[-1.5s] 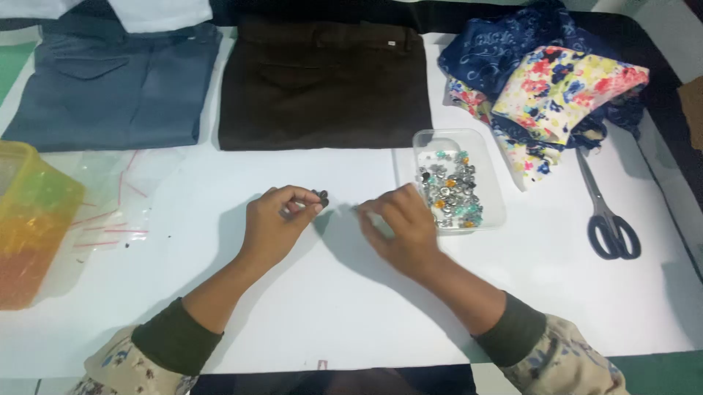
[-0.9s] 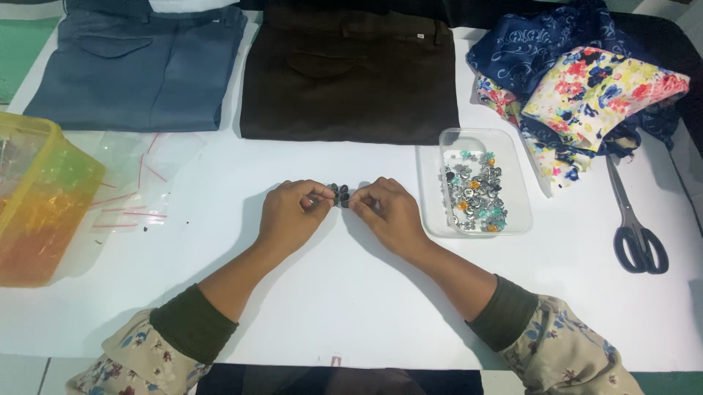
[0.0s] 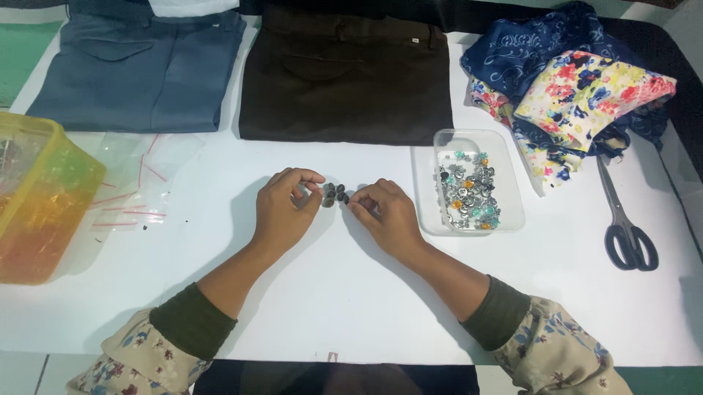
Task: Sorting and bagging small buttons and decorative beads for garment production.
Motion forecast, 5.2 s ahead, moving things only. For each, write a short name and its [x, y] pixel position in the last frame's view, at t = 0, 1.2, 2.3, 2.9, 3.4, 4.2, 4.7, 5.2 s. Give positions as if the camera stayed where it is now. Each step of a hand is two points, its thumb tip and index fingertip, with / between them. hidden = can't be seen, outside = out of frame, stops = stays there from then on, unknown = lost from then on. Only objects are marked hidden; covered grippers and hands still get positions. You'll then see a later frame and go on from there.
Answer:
dark round button: hidden hidden hidden hidden hidden hidden [400, 195] [342, 205]
dark round button: hidden hidden hidden hidden hidden [484, 133] [404, 145] [326, 185]
left hand: [319, 194]/[322, 186] [441, 175]/[445, 172] [454, 155]/[457, 154] [451, 155]/[453, 155] [454, 157]/[459, 157] [478, 134]/[488, 126] [397, 150]/[406, 145] [320, 208]/[324, 194]
right hand: [353, 206]/[355, 204] [490, 182]/[486, 176] [482, 164]/[480, 161] [474, 170]/[476, 170] [472, 170]/[469, 166] [478, 159]/[464, 157] [407, 195]/[400, 186] [347, 205]/[347, 199]

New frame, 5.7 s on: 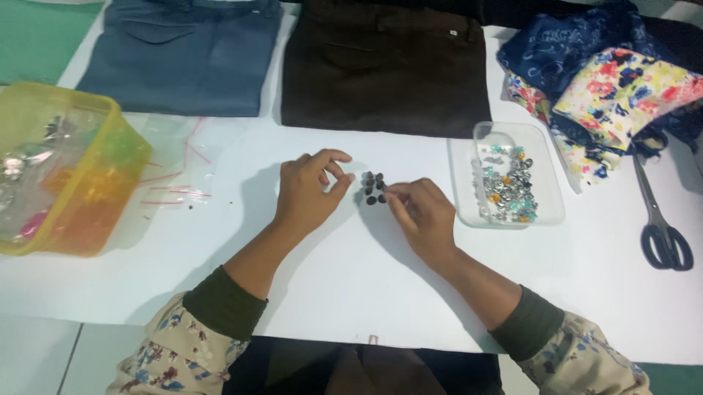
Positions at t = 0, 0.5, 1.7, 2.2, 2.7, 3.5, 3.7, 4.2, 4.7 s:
small clear zip bag: hidden hidden [185, 145] [200, 146] [283, 126] [326, 151] [334, 159] stops
left hand: [348, 182]/[349, 163] [188, 153]/[184, 137] [159, 147]/[162, 139] [209, 146]/[185, 123] [286, 126]/[272, 124] [325, 143]/[314, 164] [330, 145]/[321, 163] [354, 175]/[328, 146] [353, 170]/[338, 131]
right hand: [388, 194]/[389, 192] [225, 224]/[227, 219] [200, 148]/[188, 124] [210, 143]/[204, 139] [288, 127]/[289, 105] [326, 154]/[325, 145] [332, 152]/[324, 143] [335, 160]/[330, 149] [343, 153]/[331, 147]

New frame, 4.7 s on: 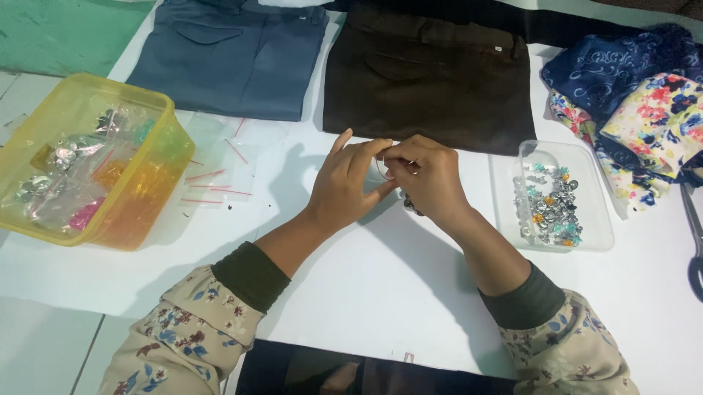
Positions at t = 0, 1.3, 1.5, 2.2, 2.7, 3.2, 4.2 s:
dark round button: [420, 188] [420, 188] [420, 188] [421, 189] [402, 155] hidden hidden
dark round button: [407, 195] [407, 195] [407, 195] [407, 195] [407, 195] [407, 195] [394, 161]
left hand: [396, 181]/[389, 141] [393, 182]/[390, 154] [393, 180]/[388, 152] [393, 184]/[388, 155] [395, 183]/[387, 145] stops
right hand: [389, 163]/[379, 157] [412, 176]/[409, 173] [408, 156]/[405, 149] [427, 183]/[421, 182] [410, 153]/[407, 146] [418, 172]/[409, 170] [403, 160]/[400, 153]

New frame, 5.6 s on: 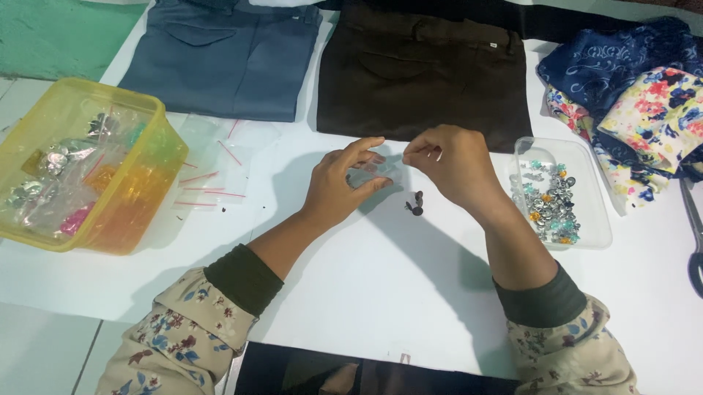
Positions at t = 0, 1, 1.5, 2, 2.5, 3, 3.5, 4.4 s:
dark round button: [418, 195] [417, 195] [398, 166] hidden hidden hidden hidden hidden
dark round button: [409, 205] [409, 205] [409, 205] [409, 205] [398, 207] [390, 165] hidden hidden
dark round button: [420, 202] [420, 202] [420, 202] [420, 202] [420, 202] [420, 202] [420, 202] [389, 165]
right hand: [410, 158]/[408, 152] [423, 190]/[417, 193] [406, 165]/[404, 161] [416, 197]/[404, 193] [406, 204]/[402, 204] [401, 166]/[398, 160] [427, 187]/[416, 184] [397, 168]/[391, 160]

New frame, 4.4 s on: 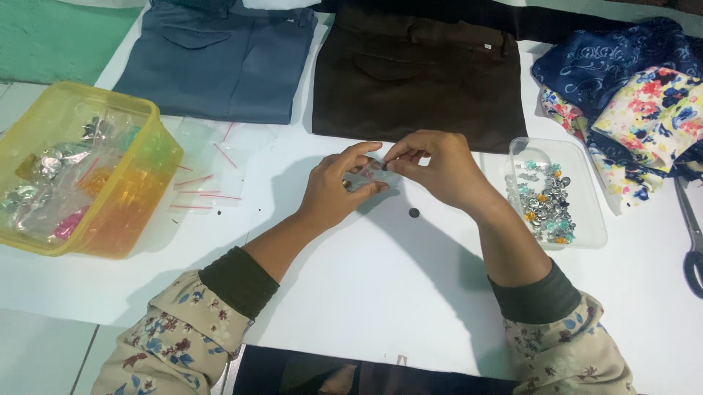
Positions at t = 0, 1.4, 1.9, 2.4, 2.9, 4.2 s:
small clear zip bag: [368, 177] [368, 176] [367, 173] [358, 172] [372, 175] [166, 192]
dark round button: [414, 213] [392, 168] hidden hidden hidden hidden
left hand: [386, 187]/[377, 149] [384, 188]/[376, 149] [385, 186]/[375, 145] [377, 183]/[372, 136] [368, 160]/[367, 146] [152, 176]/[130, 161]
right hand: [392, 169]/[386, 161] [400, 170]/[398, 164] [388, 169]/[380, 163] [368, 181]/[372, 180] [380, 159]/[381, 152] [173, 186]/[173, 169]

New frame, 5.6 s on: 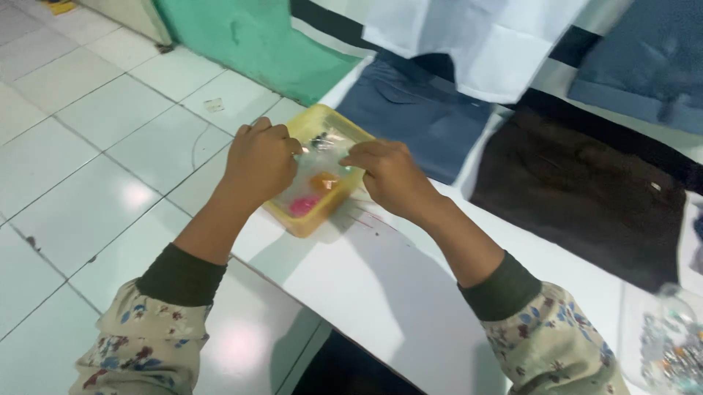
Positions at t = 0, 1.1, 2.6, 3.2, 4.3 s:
left hand: [286, 158]/[291, 155] [675, 374]/[683, 369] outside [669, 329]/[679, 330] [678, 333]/[689, 334]
right hand: [374, 170]/[343, 164] outside outside [694, 365]/[691, 357] [700, 358]/[696, 350]

